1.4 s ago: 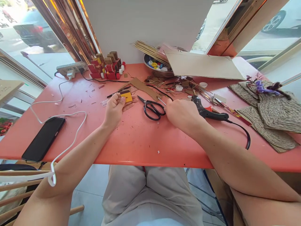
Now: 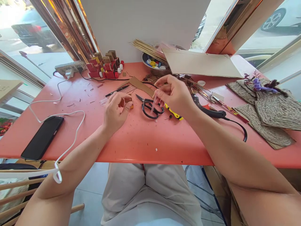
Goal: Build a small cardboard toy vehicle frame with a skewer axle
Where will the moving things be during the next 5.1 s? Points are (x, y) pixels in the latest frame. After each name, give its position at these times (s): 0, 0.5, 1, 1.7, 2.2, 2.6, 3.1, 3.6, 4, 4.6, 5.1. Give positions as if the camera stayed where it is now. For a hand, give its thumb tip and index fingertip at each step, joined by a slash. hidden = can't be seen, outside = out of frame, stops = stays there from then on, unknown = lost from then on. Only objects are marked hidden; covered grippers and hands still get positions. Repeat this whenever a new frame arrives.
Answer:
black scissors: (150, 106) (150, 106) (146, 106) (147, 105) (152, 95) (143, 109) (142, 111) (142, 111) (142, 112) (153, 105) (153, 102)
thin pink straw: (153, 105) (132, 100) (133, 102) (135, 101) (130, 101) (128, 101) (131, 106) (132, 105) (131, 106) (130, 99) (137, 108)
left hand: (132, 102)/(131, 101) (139, 100)/(130, 98) (139, 100)/(130, 98) (141, 103)/(133, 97) (138, 102)/(131, 95) (137, 100)/(130, 96) (141, 103)/(131, 103) (141, 105)/(132, 105) (141, 105)/(133, 105) (138, 102)/(132, 101) (146, 108)/(139, 111)
right hand: (153, 91)/(150, 87) (147, 102)/(142, 101) (144, 103)/(140, 105) (153, 106)/(150, 103) (143, 103)/(146, 99) (138, 106)/(142, 119) (131, 109)/(138, 119) (137, 108)/(141, 120) (131, 108)/(141, 119) (149, 108)/(155, 111) (134, 114)/(135, 116)

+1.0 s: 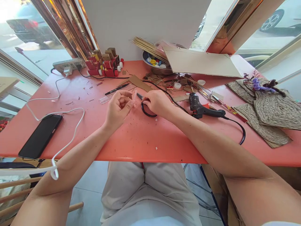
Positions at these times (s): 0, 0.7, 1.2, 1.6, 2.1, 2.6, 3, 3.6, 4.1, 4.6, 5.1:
folded cardboard frame with yellow sides: (128, 103) (128, 103) (128, 103) (128, 103) (128, 103) (128, 103) (128, 103) (128, 103) (128, 103) (128, 101) (133, 99)
black scissors: (146, 105) (148, 103) (152, 93) (142, 105) (142, 109) (142, 109) (143, 110) (153, 104) (154, 100) stops
thin pink straw: (134, 100) (135, 100) (131, 99) (129, 99) (131, 104) (133, 103) (132, 104) (130, 97) (137, 107) (141, 102) (141, 106)
left hand: (139, 98)/(130, 96) (141, 102)/(133, 95) (138, 100)/(132, 94) (138, 99)/(130, 94) (141, 101)/(132, 101) (142, 103)/(133, 103) (142, 104)/(133, 103) (139, 100)/(132, 100) (147, 106)/(139, 109) (129, 106)/(127, 105) (133, 103)/(127, 105)
right hand: (144, 102)/(140, 104) (153, 105)/(150, 102) (143, 102)/(147, 98) (140, 104)/(142, 117) (132, 107)/(138, 118) (138, 106)/(141, 118) (132, 106)/(141, 117) (149, 107)/(155, 110) (134, 113)/(136, 114) (144, 107)/(145, 113) (146, 113)/(145, 114)

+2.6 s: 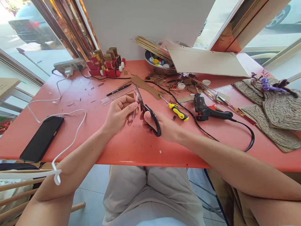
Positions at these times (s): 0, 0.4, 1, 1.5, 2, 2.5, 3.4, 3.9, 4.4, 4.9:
folded cardboard frame with yellow sides: (131, 106) (131, 106) (131, 106) (131, 106) (131, 102) (135, 101) (134, 99) (134, 99) (137, 101) (134, 102)
black scissors: (147, 113) (147, 113) (156, 105) (157, 102) stops
thin pink straw: (135, 105) (135, 106) (133, 99) (140, 109) (143, 104) (144, 108) stops
left hand: (145, 106)/(135, 105) (145, 106)/(136, 105) (142, 102)/(135, 101) (151, 109)/(142, 111) (131, 108)/(129, 106) (136, 105)/(130, 106) (136, 105)/(137, 109) (135, 107)/(135, 108) (138, 107)/(136, 109) (138, 108)/(138, 113)
right hand: (143, 110)/(144, 121) (135, 110)/(144, 120) (151, 108)/(158, 111) (137, 115)/(138, 117) (146, 109)/(148, 114) (149, 114)/(147, 116) (144, 110)/(143, 114) (140, 108)/(146, 117) (144, 109)/(143, 112) (142, 109)/(145, 119)

